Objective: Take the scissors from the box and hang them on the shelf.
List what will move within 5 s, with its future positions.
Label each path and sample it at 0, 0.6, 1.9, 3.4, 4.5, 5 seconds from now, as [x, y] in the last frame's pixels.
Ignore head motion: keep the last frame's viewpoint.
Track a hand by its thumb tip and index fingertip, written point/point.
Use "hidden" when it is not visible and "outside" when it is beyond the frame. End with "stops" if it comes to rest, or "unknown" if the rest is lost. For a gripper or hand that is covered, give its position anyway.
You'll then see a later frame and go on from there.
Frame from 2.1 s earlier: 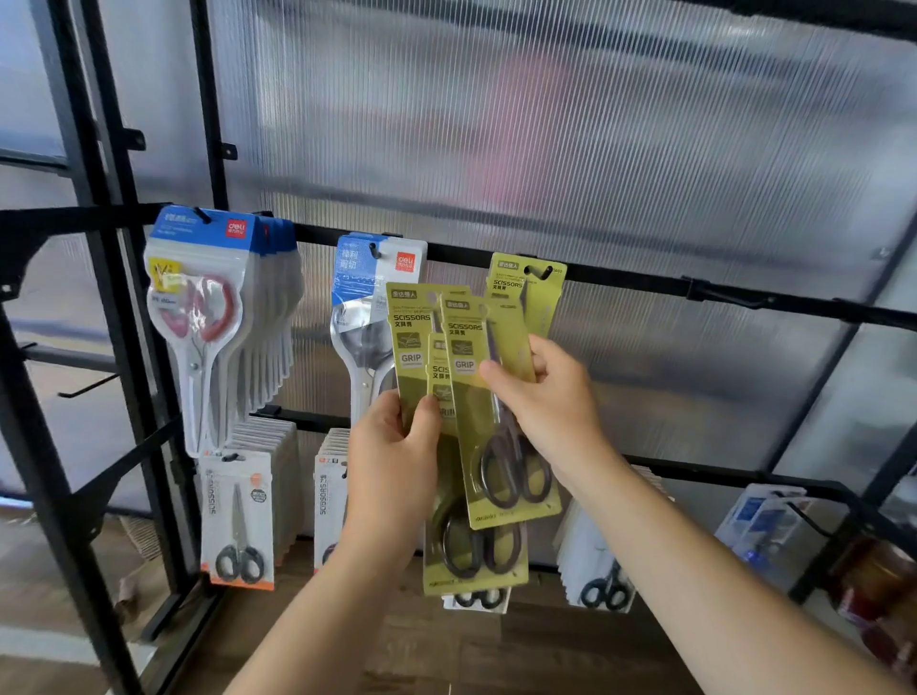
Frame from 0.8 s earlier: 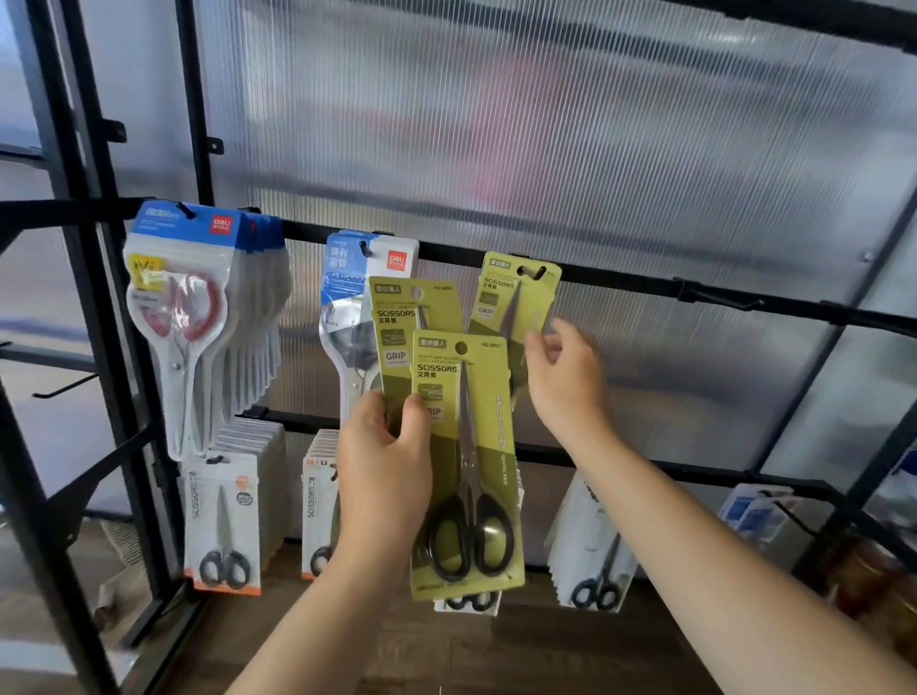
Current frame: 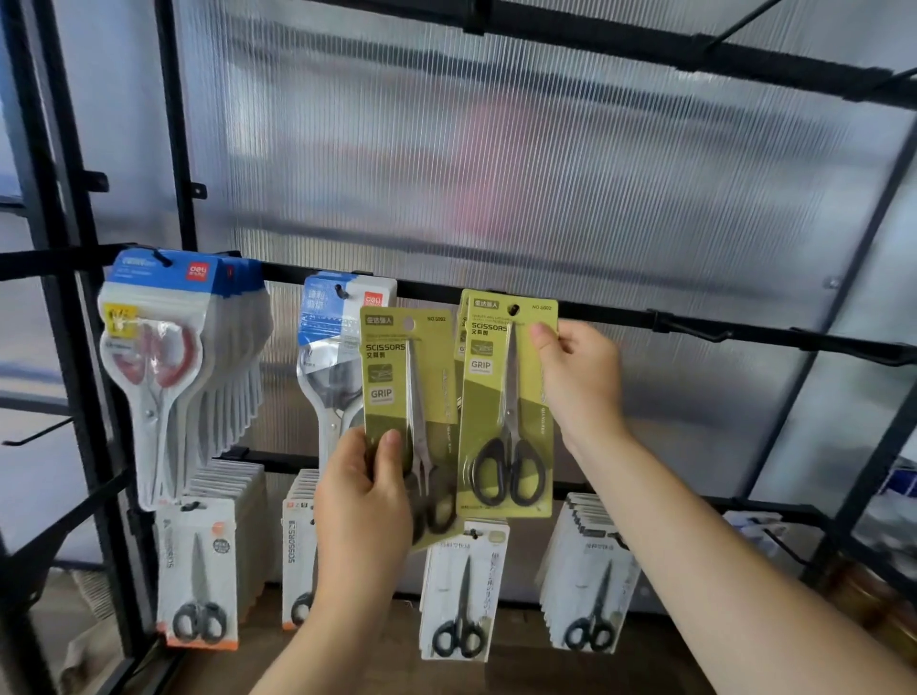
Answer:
yellow-green scissors pack: [507, 406] [516, 367] hidden hidden hidden hidden
yellow-green scissors pack: [413, 423] [465, 405] [496, 361] hidden hidden hidden
left hand: [386, 429]/[383, 476] [437, 406]/[432, 441] [482, 420]/[454, 353] outside outside outside
right hand: [537, 323]/[546, 356] [529, 319]/[544, 328] [489, 406]/[521, 330] outside outside outside

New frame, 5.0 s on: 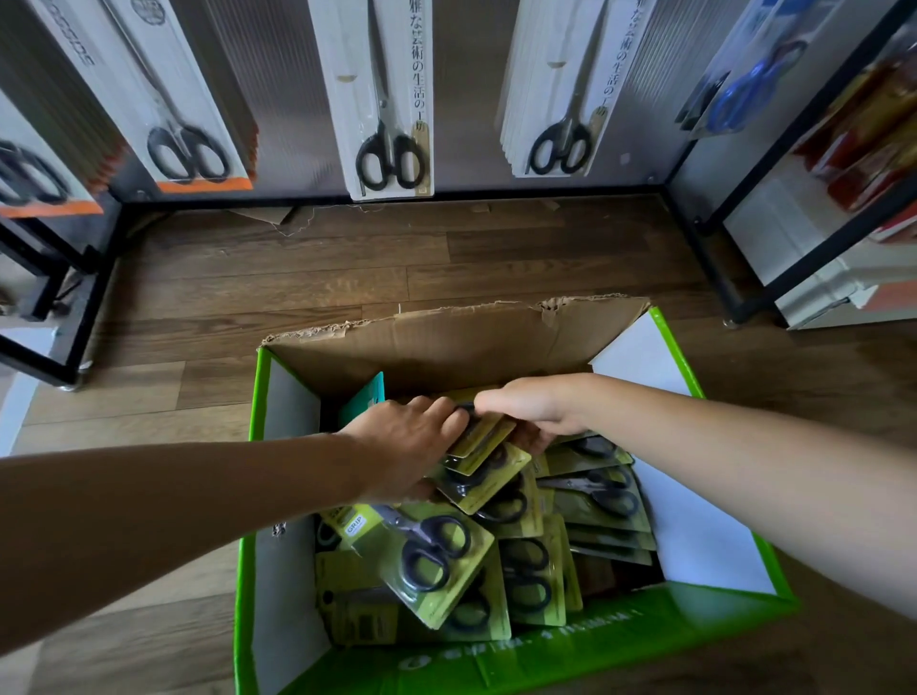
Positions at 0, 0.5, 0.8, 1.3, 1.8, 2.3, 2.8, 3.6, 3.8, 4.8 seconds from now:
yellow-green scissors pack: [466, 433] [477, 419] [542, 419] [607, 327] [646, 142] outside hidden hidden hidden hidden
yellow-green scissors pack: hidden hidden hidden [593, 363] [622, 192] outside hidden hidden hidden hidden
left hand: [446, 486]/[476, 401] [480, 466]/[496, 377] [531, 504]/[538, 415] [571, 336]/[549, 378] [677, 164]/[676, 219] outside unknown
right hand: [473, 415]/[477, 440] [481, 401]/[483, 422] [586, 424]/[556, 424] [683, 360]/[621, 333] [703, 202]/[644, 186] outside unknown

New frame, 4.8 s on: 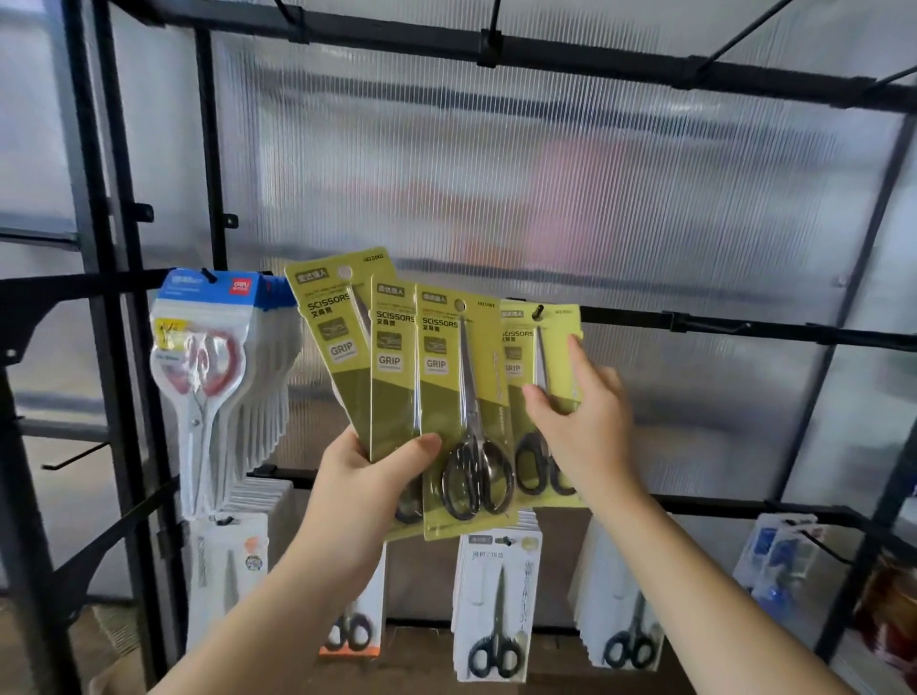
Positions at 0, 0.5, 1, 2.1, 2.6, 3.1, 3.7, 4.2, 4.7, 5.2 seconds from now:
yellow-green scissors pack: [545, 404] [528, 384] hidden hidden hidden hidden hidden hidden hidden hidden
yellow-green scissors pack: [467, 413] [481, 409] [546, 398] [526, 389] [516, 377] [503, 361] hidden hidden hidden hidden
yellow-green scissors pack: [397, 401] [413, 400] [465, 396] [457, 394] [502, 389] [550, 394] [543, 396] [538, 361] hidden hidden
yellow-green scissors pack: [348, 358] [367, 356] [403, 355] [381, 353] [430, 345] [426, 371] [454, 364] [486, 379] [541, 400] [522, 381]
left hand: [433, 443]/[433, 425] [452, 435]/[446, 414] [490, 418]/[488, 402] [472, 410]/[463, 400] [518, 416]/[512, 399] [457, 380]/[470, 397] [468, 376]/[488, 389] [504, 397]/[494, 386] [552, 419]/[541, 421] [524, 442]/[497, 383]
right hand: [531, 383]/[580, 328] [508, 396]/[546, 333] [529, 356]/[554, 299] [525, 359]/[564, 315] [513, 360]/[547, 295] [568, 361]/[582, 313] [564, 364]/[578, 317] [541, 383]/[554, 328] [540, 370]/[564, 315] [509, 398]/[541, 327]

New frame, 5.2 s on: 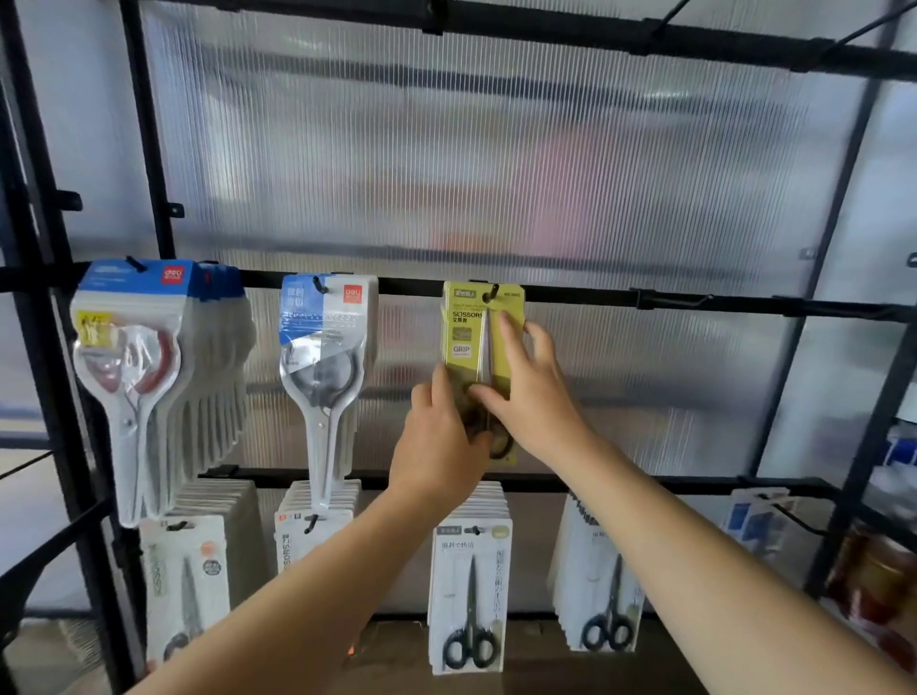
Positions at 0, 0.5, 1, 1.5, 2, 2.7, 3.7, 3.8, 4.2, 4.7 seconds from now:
yellow-green scissors pack: [484, 365] [484, 445] stops
left hand: [486, 428]/[456, 368] outside/[521, 656] outside outside outside outside outside outside outside outside
right hand: [469, 383]/[501, 308] outside/[574, 664] outside outside outside outside outside outside outside outside

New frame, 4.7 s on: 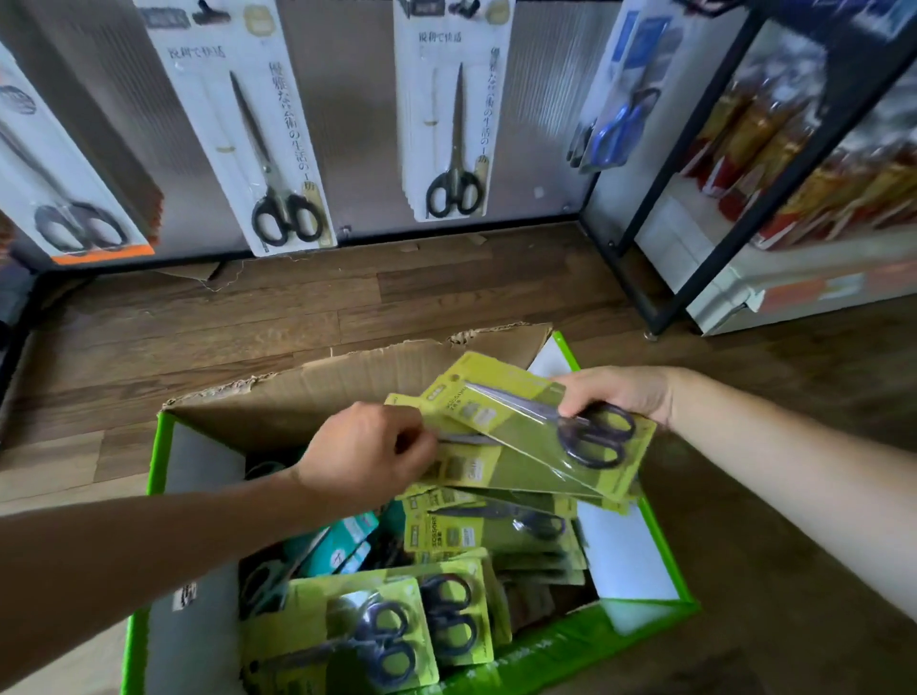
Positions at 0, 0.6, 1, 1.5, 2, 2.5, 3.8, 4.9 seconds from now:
yellow-green scissors pack: [537, 423] [456, 206] outside outside outside outside hidden hidden
yellow-green scissors pack: [466, 456] [352, 182] outside hidden hidden hidden hidden hidden
yellow-green scissors pack: hidden [301, 58] outside hidden hidden hidden hidden hidden
left hand: [437, 427]/[392, 452] [438, 180]/[447, 187] outside outside unknown
right hand: [559, 430]/[532, 416] [456, 185]/[440, 195] outside outside unknown

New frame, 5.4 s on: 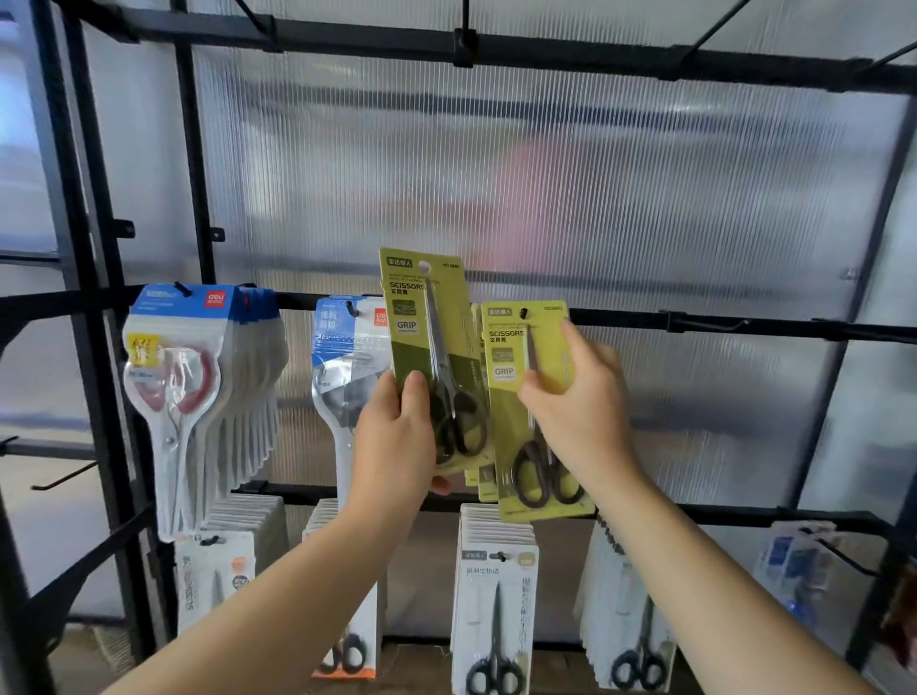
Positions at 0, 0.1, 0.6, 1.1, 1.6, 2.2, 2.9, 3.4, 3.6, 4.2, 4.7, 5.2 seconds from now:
yellow-green scissors pack: [436, 361] [431, 363] [485, 377] [524, 412] [526, 401] hidden hidden hidden hidden hidden hidden hidden
left hand: [413, 370]/[439, 384] [408, 374]/[434, 387] [460, 385]/[485, 397] [498, 421]/[509, 438] [507, 554]/[472, 473] outside outside outside outside outside outside outside
right hand: [531, 366]/[567, 308] [526, 370]/[564, 315] [548, 352]/[561, 313] [517, 375]/[555, 322] [546, 504]/[567, 432] outside outside outside outside outside outside outside

